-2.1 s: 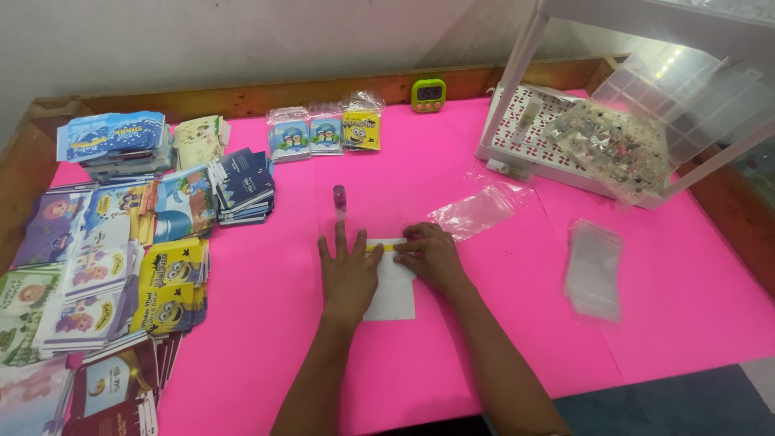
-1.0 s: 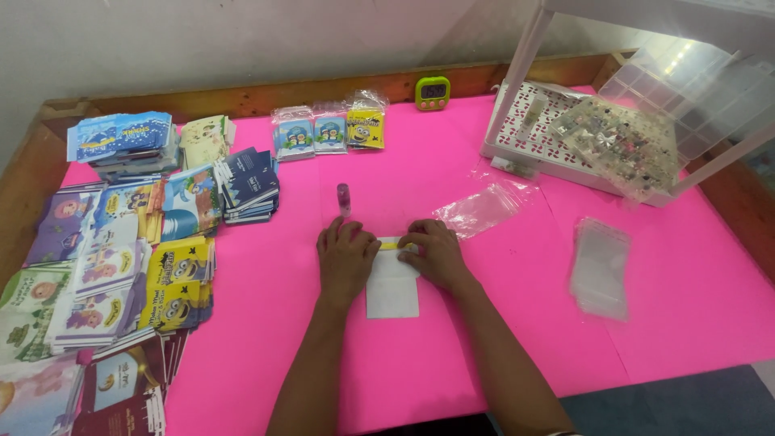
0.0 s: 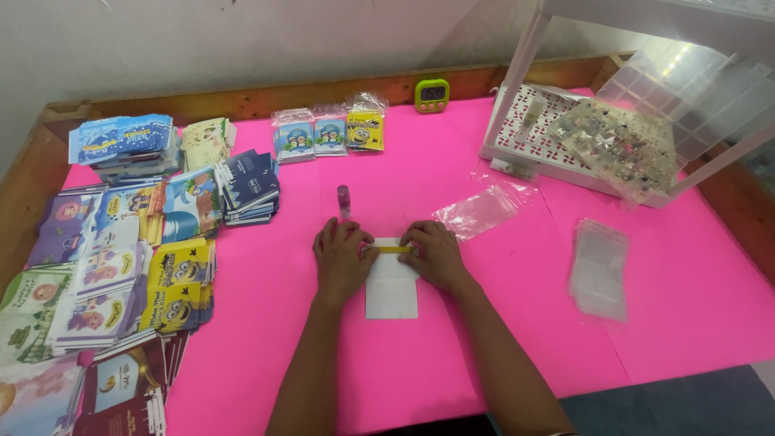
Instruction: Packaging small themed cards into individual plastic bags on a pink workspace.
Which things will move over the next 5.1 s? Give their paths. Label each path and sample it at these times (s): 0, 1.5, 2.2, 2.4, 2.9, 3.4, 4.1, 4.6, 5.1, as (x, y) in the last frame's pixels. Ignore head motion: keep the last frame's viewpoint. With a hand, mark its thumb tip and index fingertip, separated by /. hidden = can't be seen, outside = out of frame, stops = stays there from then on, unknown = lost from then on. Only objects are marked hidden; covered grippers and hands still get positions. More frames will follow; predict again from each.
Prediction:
left hand: (376, 250)/(370, 244) (371, 255)/(360, 260) (375, 263)/(366, 259) (369, 259)/(362, 260) (369, 265)/(364, 263) (369, 253)/(370, 249) (372, 259)/(372, 253) (374, 253)/(373, 245) (364, 248)/(368, 244)

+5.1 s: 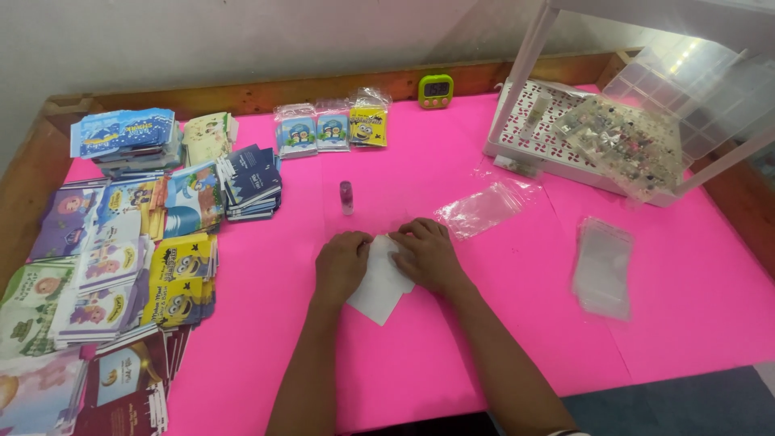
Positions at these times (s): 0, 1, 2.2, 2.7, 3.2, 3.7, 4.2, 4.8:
left hand: (365, 245)/(369, 241) (375, 248)/(376, 247) (370, 257)/(371, 253) (372, 257)/(375, 256) (365, 268)/(370, 265) (367, 262)/(366, 266) (367, 266)/(374, 263) (368, 264)/(379, 254)

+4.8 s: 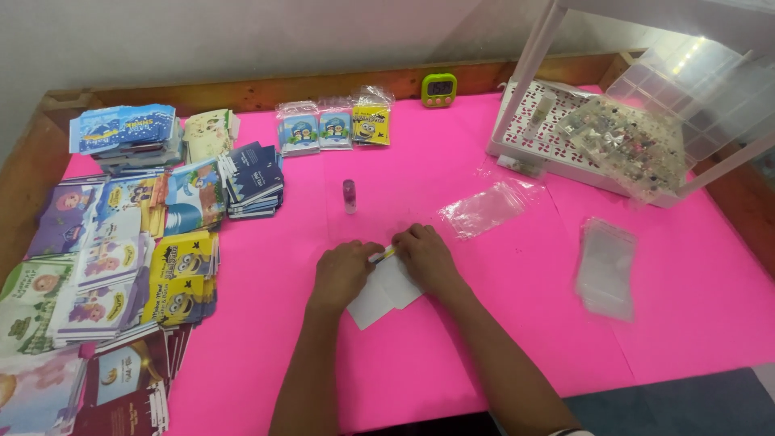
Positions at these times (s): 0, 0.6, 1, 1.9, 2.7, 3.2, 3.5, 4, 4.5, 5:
yellow Minion card envelope: (386, 285) (389, 283) (392, 282) (393, 283) (388, 289) (385, 285) (387, 290) (385, 297) (373, 284) (364, 252)
white backing paper: hidden hidden hidden hidden hidden hidden hidden hidden (401, 294) (366, 294)
left hand: (370, 263)/(381, 252) (372, 263)/(384, 263) (381, 254)/(379, 252) (388, 257)/(388, 253) (387, 263)/(389, 257) (379, 258)/(380, 252) (378, 263)/(380, 260) (383, 270)/(387, 266) (358, 253)/(364, 252) (342, 236)/(337, 234)
right hand: (399, 249)/(397, 245) (406, 252)/(402, 250) (413, 255)/(407, 252) (410, 253)/(403, 247) (413, 257)/(405, 253) (409, 258)/(401, 252) (410, 259)/(403, 257) (412, 277)/(403, 270) (415, 265)/(403, 263) (393, 310)/(388, 288)

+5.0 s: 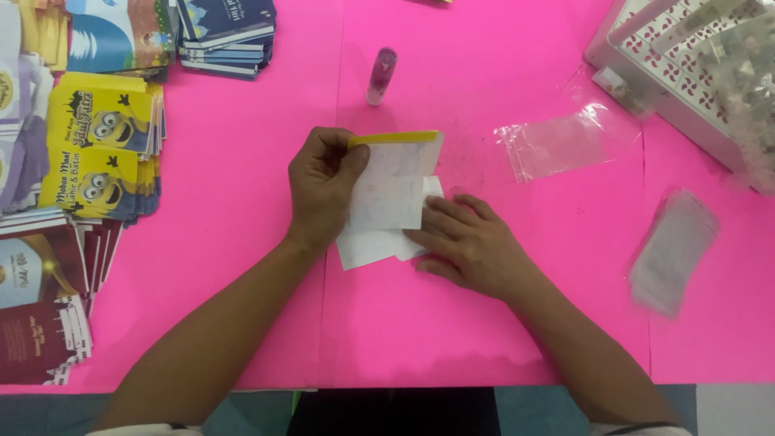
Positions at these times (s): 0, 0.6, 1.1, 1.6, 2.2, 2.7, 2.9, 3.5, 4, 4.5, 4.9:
yellow Minion card envelope: (390, 179) (415, 206) (422, 202) (421, 200) (434, 196) (438, 219) (442, 217) (433, 218) (422, 200) (419, 186) (413, 188)
white backing paper: (383, 242) (433, 242) (433, 242) (433, 242) (433, 242) (433, 242) (433, 242) (433, 242) (433, 242) (425, 235) (420, 239)
left hand: (362, 147)/(355, 143) (392, 177)/(380, 159) (388, 187)/(391, 173) (395, 185)/(399, 172) (401, 211)/(405, 153) (396, 204)/(402, 214) (409, 207)/(409, 222) (418, 216)/(414, 161) (402, 206)/(401, 154) (394, 192)/(382, 144) (397, 201)/(391, 137)
right hand: (412, 266)/(411, 234) (451, 218)/(450, 218) (449, 215)/(450, 214) (444, 206)/(451, 159) (453, 215)/(463, 176) (447, 213)/(456, 183) (471, 207)/(479, 159) (449, 222)/(490, 146) (454, 204)/(479, 159) (426, 246)/(440, 216) (497, 169)/(514, 154)

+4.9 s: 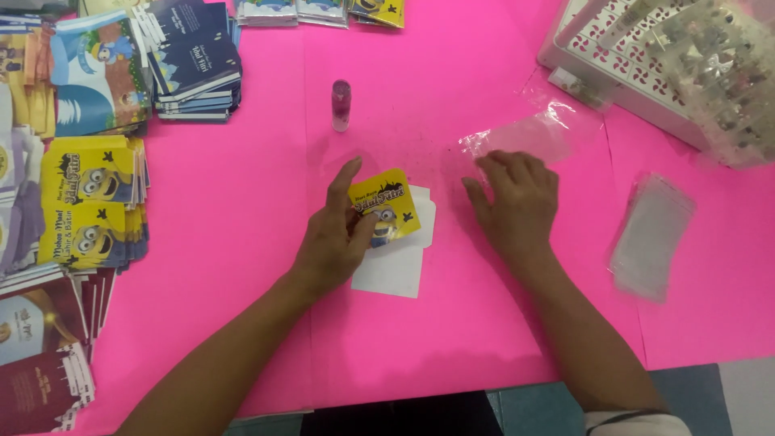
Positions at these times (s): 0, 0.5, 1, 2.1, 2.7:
single clear plastic bag: hidden (493, 155) (488, 163) (394, 234) (389, 239)
small pile of clear plastic bags: (516, 145) (495, 154) (494, 158) (491, 164) (491, 164)
left hand: (371, 222)/(355, 164) (372, 224)/(382, 181) (375, 222)/(392, 211) (377, 208)/(378, 220) (373, 204)/(368, 219)
right hand: (465, 180)/(480, 164) (463, 189)/(469, 182) (474, 187)/(470, 184) (455, 256)/(434, 243) (424, 265)/(406, 228)

